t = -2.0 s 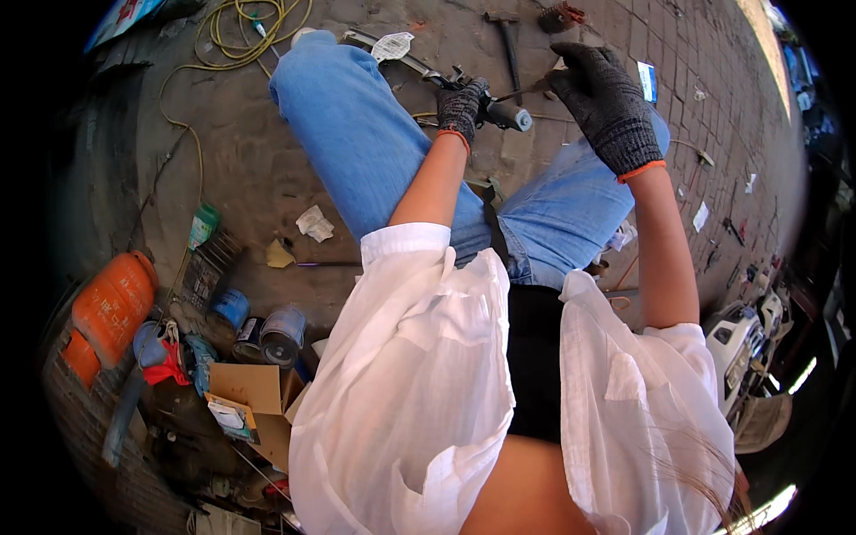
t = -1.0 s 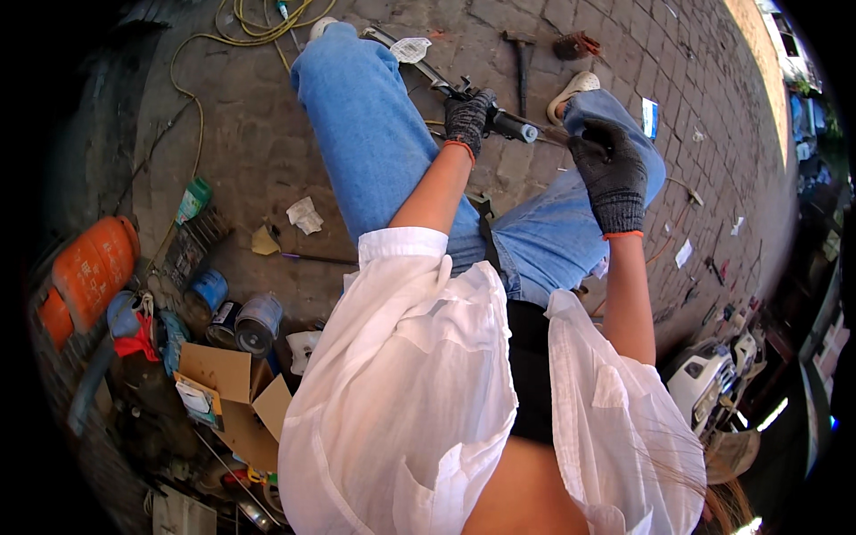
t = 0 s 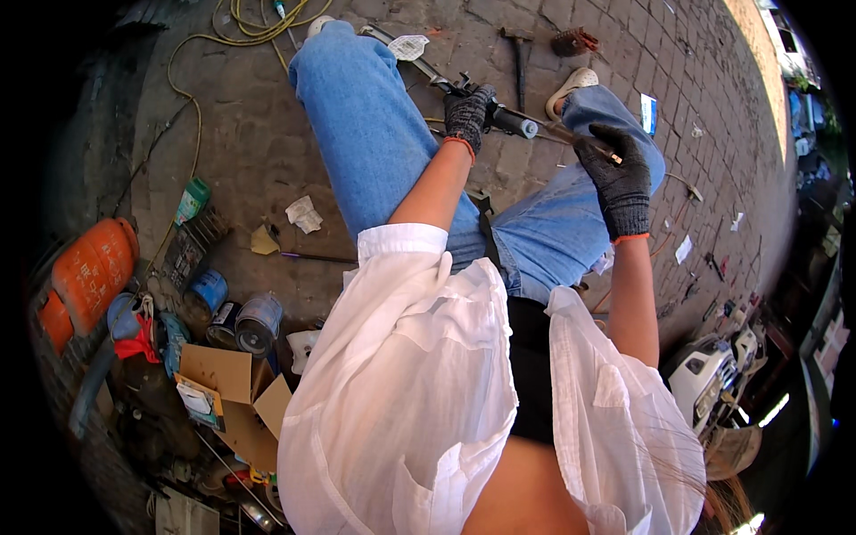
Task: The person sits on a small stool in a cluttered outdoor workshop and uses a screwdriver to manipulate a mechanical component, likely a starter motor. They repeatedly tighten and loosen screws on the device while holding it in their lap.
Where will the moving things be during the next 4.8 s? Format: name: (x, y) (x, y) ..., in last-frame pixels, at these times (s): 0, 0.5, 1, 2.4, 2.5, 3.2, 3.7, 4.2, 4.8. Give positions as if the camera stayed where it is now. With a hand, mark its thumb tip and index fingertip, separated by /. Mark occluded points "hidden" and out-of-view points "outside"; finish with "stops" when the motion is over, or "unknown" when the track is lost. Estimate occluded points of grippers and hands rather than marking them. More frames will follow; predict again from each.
grey metal electric motor with round gear housing: (491, 114) (490, 113) (492, 113) (454, 111) (449, 111) (483, 107) (487, 111) (493, 112) (499, 133)
long screwdriver with brown handle: (564, 135) (560, 135) (558, 135) (547, 147) (545, 146) (517, 133) hidden hidden (529, 147)
left hand: (485, 87)/(477, 92) (484, 87)/(476, 91) (487, 88)/(478, 90) (451, 96)/(426, 95) (449, 97)/(421, 98) (470, 96)/(474, 87) (472, 97)/(475, 92) (477, 98)/(477, 92) (497, 93)/(490, 82)
right hand: (582, 145)/(594, 128) (583, 150)/(585, 130) (574, 154)/(580, 141) (567, 159)/(566, 159) (564, 156)/(560, 160) (502, 119)/(489, 127) (475, 130)/(488, 130) (479, 136)/(484, 142) (506, 169)/(528, 150)

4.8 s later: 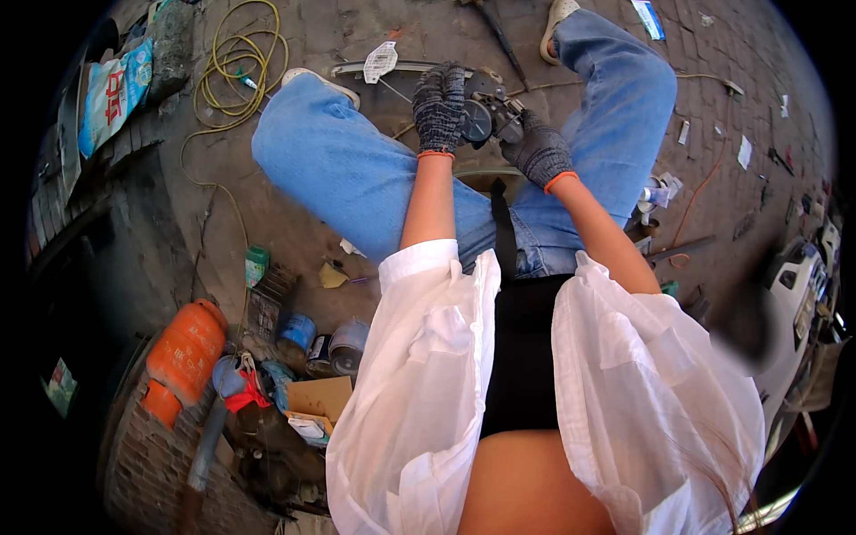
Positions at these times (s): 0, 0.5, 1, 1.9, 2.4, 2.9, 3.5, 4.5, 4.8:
grey metal electric motor with round gear housing: (481, 112) (473, 116) (483, 111) (483, 92) (483, 93) (481, 93) (472, 91) (478, 94) (479, 96)
long screwdriver with brown handle: (519, 112) (501, 108) (524, 116) (526, 97) (519, 102) (510, 101) (526, 107) (519, 97) (518, 101)
left hand: (458, 76)/(449, 68) (425, 72)/(434, 93) (422, 67)/(377, 72) (440, 78)/(449, 70) (440, 79)/(451, 71) (439, 79)/(448, 69) (426, 81)/(438, 69) (431, 81)/(441, 71) (437, 80)/(444, 73)
right hand: (505, 144)/(522, 115) (495, 151)/(506, 130) (495, 140)/(517, 118) (516, 103)/(526, 102) (514, 109)/(513, 108) (507, 111)/(518, 108) (534, 103)/(526, 105) (517, 102)/(509, 104) (513, 110)/(513, 115)

